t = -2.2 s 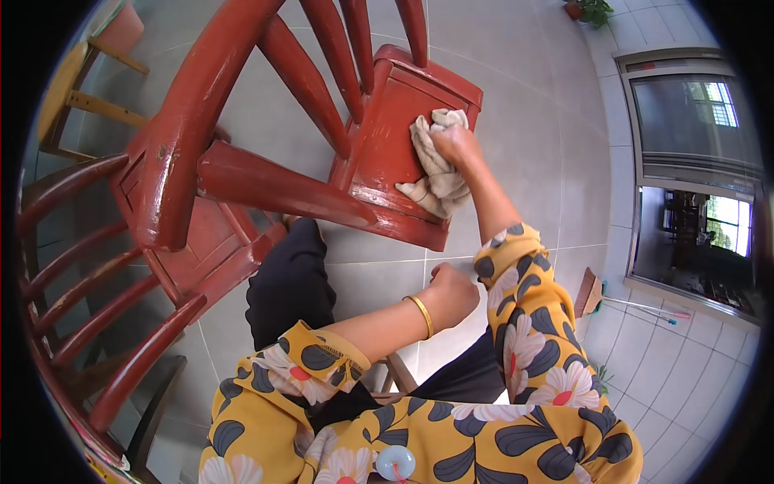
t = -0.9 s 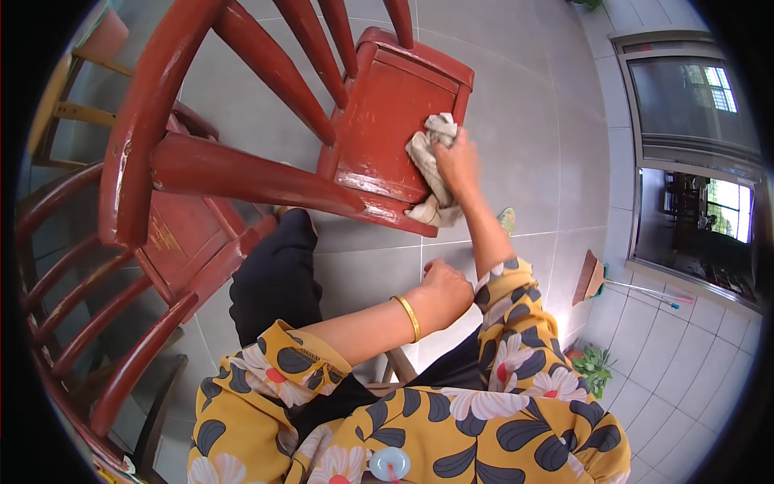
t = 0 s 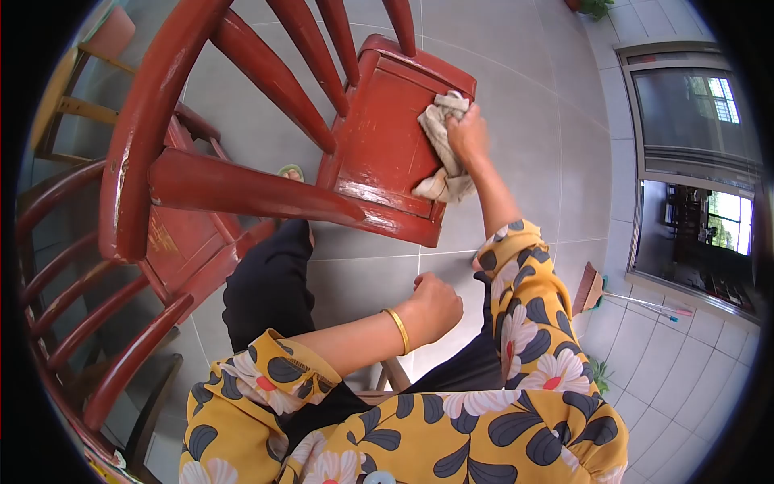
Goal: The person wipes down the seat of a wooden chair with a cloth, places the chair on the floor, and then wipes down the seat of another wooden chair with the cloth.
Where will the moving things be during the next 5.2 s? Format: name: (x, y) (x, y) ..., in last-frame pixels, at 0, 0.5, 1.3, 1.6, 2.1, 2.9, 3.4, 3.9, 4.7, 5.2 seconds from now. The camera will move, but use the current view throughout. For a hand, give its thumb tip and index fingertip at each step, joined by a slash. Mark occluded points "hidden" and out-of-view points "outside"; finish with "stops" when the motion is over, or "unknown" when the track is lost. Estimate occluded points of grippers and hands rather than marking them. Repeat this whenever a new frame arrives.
off-white cleaning cloth: (444, 151) (425, 167) (409, 214) (388, 209) (435, 212) (405, 179) (393, 170) (404, 126) (433, 134) (415, 160)
left hand: (438, 312)/(438, 308) (440, 312)/(440, 308) (438, 321)/(440, 312) (440, 322)/(442, 313) (440, 318)/(440, 312) (449, 327)/(448, 321) (459, 316)/(457, 310) (456, 322)/(460, 316) (450, 315)/(451, 308) (457, 324)/(458, 315)
right hand: (452, 116)/(470, 111) (431, 155)/(439, 140) (418, 215)/(387, 206) (376, 207)/(350, 197) (438, 201)/(426, 186) (400, 168)/(399, 147) (387, 164)/(380, 147) (393, 95)/(392, 80) (446, 105)/(446, 90) (430, 131)/(433, 125)

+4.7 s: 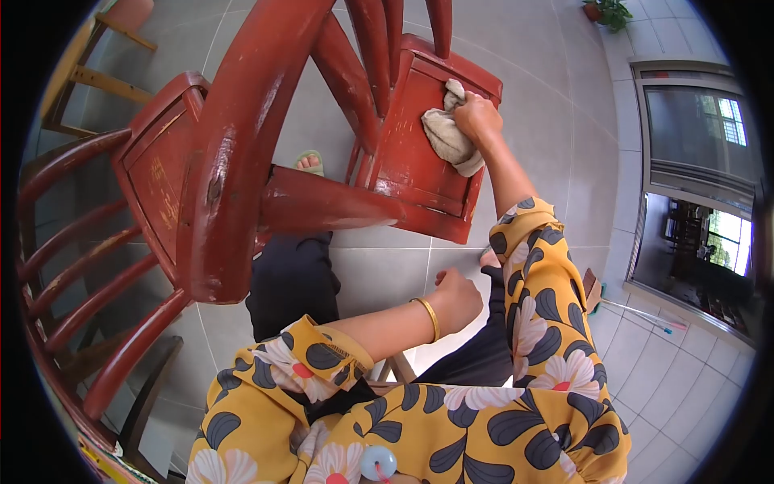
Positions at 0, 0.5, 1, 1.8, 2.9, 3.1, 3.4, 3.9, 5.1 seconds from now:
off-white cleaning cloth: (450, 133) (432, 157) (431, 184) (438, 192) (434, 161) (443, 131) (434, 178) (451, 139) (471, 121)
right hand: (465, 106)/(466, 92) (448, 131)/(450, 124) (434, 168)/(441, 156) (437, 167)/(449, 160) (446, 135)/(456, 128) (462, 105)/(467, 101) (449, 153)/(461, 132) (468, 114)/(474, 115) (497, 96)/(497, 99)

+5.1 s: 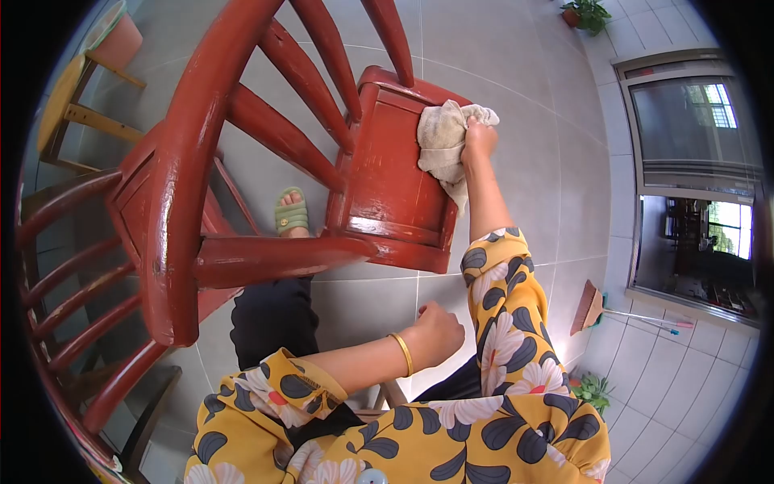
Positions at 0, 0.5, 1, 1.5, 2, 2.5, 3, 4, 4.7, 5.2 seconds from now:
off-white cleaning cloth: (446, 143) (397, 148) (399, 130) (416, 150) (404, 162) (407, 153) (391, 200) (409, 200) (423, 198) (406, 181)
left hand: (440, 342)/(443, 337) (438, 335)/(440, 330) (451, 329)/(452, 325) (448, 329)/(449, 320) (447, 337)/(448, 328) (443, 333)/(441, 327) (453, 335)/(452, 330) (441, 334)/(443, 325) stops
right hand: (471, 114)/(473, 117) (390, 120)/(406, 113) (379, 94)/(379, 70) (431, 120)/(431, 104) (386, 146)/(395, 119) (400, 124)/(412, 114) (371, 185)/(377, 159) (369, 229)/(358, 213) (399, 232)/(385, 226) (386, 147)/(391, 137)

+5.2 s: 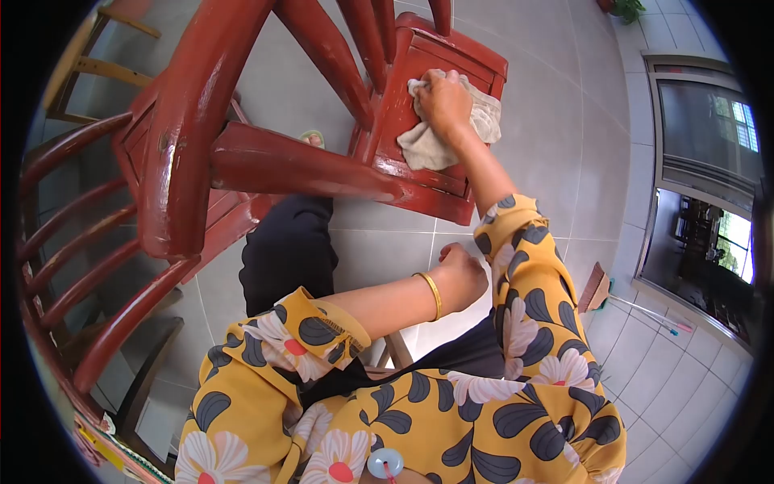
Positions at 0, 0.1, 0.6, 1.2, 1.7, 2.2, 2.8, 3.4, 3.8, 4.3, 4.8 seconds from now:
off-white cleaning cloth: (440, 127) (439, 118) (436, 114) (449, 133) (443, 124) (443, 103) (444, 160) (443, 148) (451, 131) (450, 157) (444, 106)
left hand: (462, 287)/(463, 278) (458, 288)/(462, 278) (468, 292)/(471, 282) (474, 299)/(483, 292) (483, 296)/(494, 287) (463, 287)/(467, 280) (480, 304)/(496, 290) (480, 291)/(480, 285) (469, 292)/(469, 287) (475, 297)/(482, 287) (468, 290)/(473, 283)
right hand: (422, 90)/(428, 82) (425, 79)/(433, 73) (420, 68)/(425, 64) (403, 115)/(408, 104) (407, 98)/(413, 87) (439, 56)/(448, 55) (442, 127)/(449, 122) (452, 107)/(459, 107) (470, 85)/(477, 89) (412, 141)/(416, 128) (427, 63)/(435, 57)

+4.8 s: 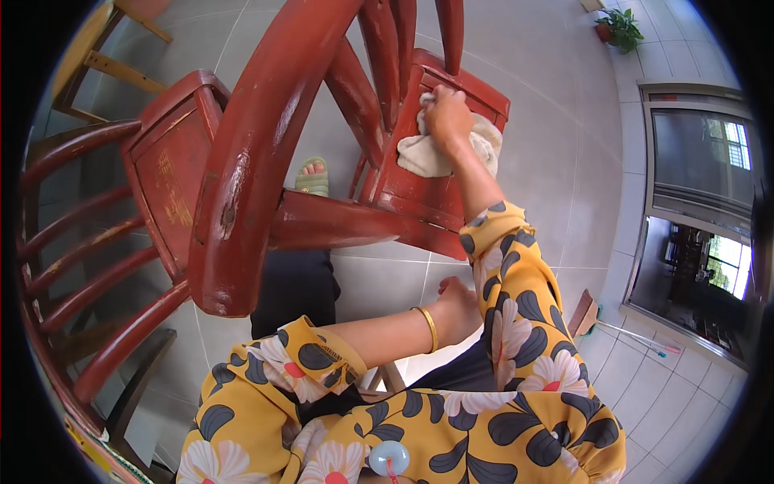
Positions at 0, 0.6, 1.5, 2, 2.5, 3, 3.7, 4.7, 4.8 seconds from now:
off-white cleaning cloth: (443, 143) (436, 146) (442, 147) (461, 217) (475, 227) (461, 227) (455, 247) (481, 174) (474, 172)
left hand: (458, 320)/(463, 313) (467, 321)/(468, 312) (475, 302)/(488, 288) (421, 314)/(419, 297) (476, 277)/(476, 259) (507, 250)/(508, 237) (498, 204)/(495, 186) (485, 245)/(484, 233) (481, 255)/(480, 243)
right hand: (430, 100)/(438, 95) (426, 101)/(429, 93) (428, 113)/(435, 106) (412, 219)/(414, 199) (434, 250)/(436, 223) (409, 231)/(404, 210) (443, 252)/(442, 232) (482, 176)/(498, 166) (492, 148)/(508, 140)

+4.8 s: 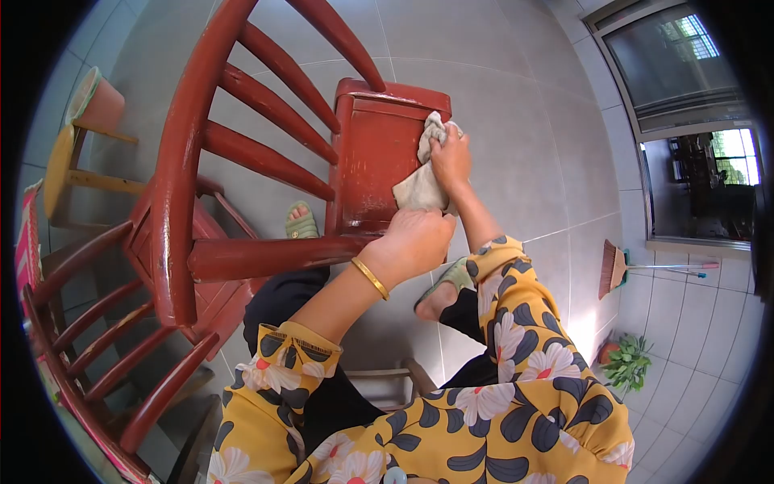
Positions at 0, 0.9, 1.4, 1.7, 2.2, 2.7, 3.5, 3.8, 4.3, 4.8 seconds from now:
off-white cleaning cloth: (427, 169) (430, 168) (449, 251) (434, 199) (428, 199) (424, 162) (422, 183) (422, 164) (423, 195) (421, 187)
left hand: (443, 245)/(440, 234) (449, 252)/(451, 244) (448, 218)/(443, 211) (442, 293)/(442, 286) (448, 281)/(449, 274) (434, 287)/(435, 281) (431, 259)/(432, 251) (436, 249)/(436, 241) (434, 258)/(431, 248) (442, 252)/(441, 241)
right hand: (435, 140)/(447, 126) (441, 130)/(455, 125) (438, 208)/(455, 191) (440, 163)/(458, 151) (436, 180)/(448, 153) (432, 131)/(439, 114) (433, 154)/(442, 134) (434, 141)/(446, 119) (435, 177)/(445, 153) (435, 178)/(447, 154)

